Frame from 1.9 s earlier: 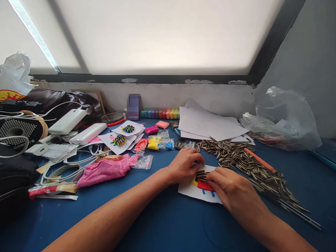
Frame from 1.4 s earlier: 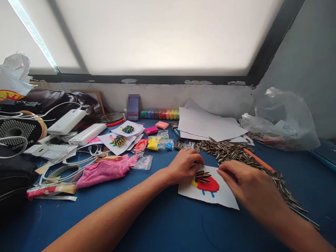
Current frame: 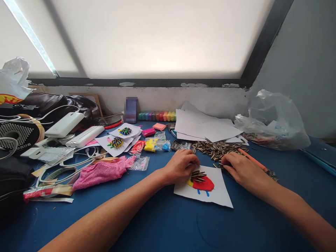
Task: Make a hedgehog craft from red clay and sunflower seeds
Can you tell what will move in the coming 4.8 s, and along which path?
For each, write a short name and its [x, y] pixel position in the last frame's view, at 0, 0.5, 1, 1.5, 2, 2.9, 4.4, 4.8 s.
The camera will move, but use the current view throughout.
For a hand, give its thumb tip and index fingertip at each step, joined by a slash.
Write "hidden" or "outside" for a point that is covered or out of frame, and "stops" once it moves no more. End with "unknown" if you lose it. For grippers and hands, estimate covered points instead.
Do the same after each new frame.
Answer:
striped sunflower seed: hidden [222, 160] [198, 183] [195, 182] [196, 181] [198, 183] hidden hidden
right hand: [224, 164]/[223, 168] [226, 160]/[223, 162] [206, 184]/[199, 191] [201, 182]/[195, 186] [201, 182]/[196, 188] [227, 165]/[225, 170] [204, 185]/[201, 194] [202, 184]/[200, 190]

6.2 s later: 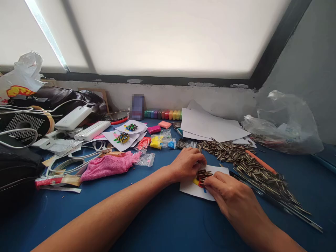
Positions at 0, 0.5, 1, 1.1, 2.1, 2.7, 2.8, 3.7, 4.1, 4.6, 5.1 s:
striped sunflower seed: hidden hidden hidden hidden hidden [225, 164] [224, 164] [216, 174] [214, 174] [212, 175] [211, 175]
left hand: [199, 164]/[204, 166] [198, 163]/[204, 166] [199, 164]/[205, 167] [199, 164]/[205, 167] [199, 164]/[205, 167] [200, 164]/[205, 167] [199, 164]/[205, 167] [200, 164]/[205, 167] [198, 164]/[207, 168] [197, 164]/[209, 171] [199, 164]/[210, 172]
right hand: [208, 182]/[207, 192] [210, 181]/[208, 188] [239, 166]/[235, 170] [242, 165]/[237, 169] [235, 156]/[231, 159] [230, 169]/[223, 170] [228, 168]/[223, 172] [220, 172]/[217, 178] [218, 173]/[214, 177] [217, 174]/[212, 177] [216, 173]/[211, 177]

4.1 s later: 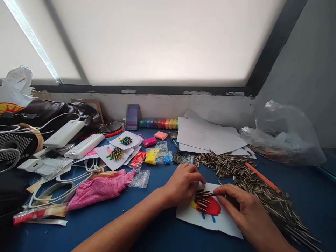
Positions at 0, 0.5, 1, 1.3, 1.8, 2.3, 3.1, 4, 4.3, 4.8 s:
left hand: [195, 181]/[205, 186] [194, 182]/[206, 189] [196, 182]/[207, 191] [196, 182]/[207, 192] [198, 182]/[208, 192] [195, 182]/[207, 183] [195, 183]/[207, 183] [195, 182]/[206, 183] [195, 182]/[207, 184] [195, 182]/[207, 190]
right hand: [216, 194]/[212, 198] [215, 195]/[210, 198] [214, 193]/[208, 198] [215, 194]/[210, 201] [221, 190]/[215, 192] [225, 177]/[221, 178] [228, 175]/[225, 179] [220, 198]/[214, 204] stops

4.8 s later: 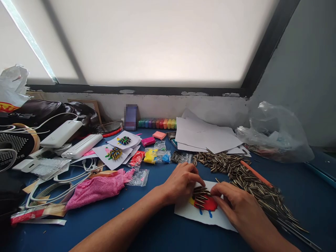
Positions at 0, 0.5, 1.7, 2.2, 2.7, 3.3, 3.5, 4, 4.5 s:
striped sunflower seed: hidden hidden hidden hidden [216, 194] [210, 196] [209, 196] stops
right hand: [214, 194]/[211, 201] [213, 193]/[211, 202] [226, 172]/[219, 169] [225, 172]/[223, 176] [219, 192]/[216, 198] [215, 196]/[211, 204] [215, 197]/[210, 202] [213, 196]/[210, 205] [212, 194]/[211, 202]

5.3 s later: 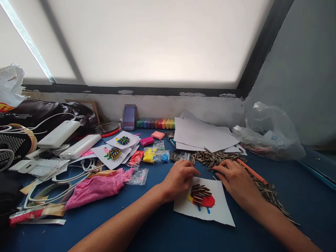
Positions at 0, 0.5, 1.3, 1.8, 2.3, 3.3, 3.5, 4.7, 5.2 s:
striped sunflower seed: hidden hidden [219, 191] [212, 201] [208, 196] [205, 197] [205, 197] hidden hidden
right hand: [217, 171]/[212, 170] [220, 169]/[218, 174] [220, 189]/[215, 195] [215, 198]/[214, 205] [215, 195]/[211, 202] [211, 194]/[209, 204] [210, 194]/[209, 205] [215, 170]/[212, 172] [213, 167]/[210, 171]

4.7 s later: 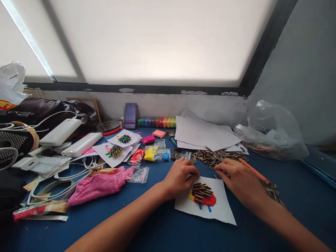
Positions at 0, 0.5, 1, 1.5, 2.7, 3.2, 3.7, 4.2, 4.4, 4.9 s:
striped sunflower seed: hidden [211, 165] [210, 199] [207, 197] [207, 197] hidden hidden hidden hidden hidden
striped sunflower seed: hidden hidden hidden hidden hidden hidden hidden [227, 169] [223, 188] [209, 201]
right hand: [217, 169]/[214, 171] [214, 166]/[212, 170] [214, 197]/[214, 205] [213, 195]/[211, 203] [212, 193]/[213, 203] [239, 172]/[235, 176] [228, 172]/[222, 170] [227, 170]/[226, 175] [224, 185]/[221, 190] [214, 200]/[212, 207]

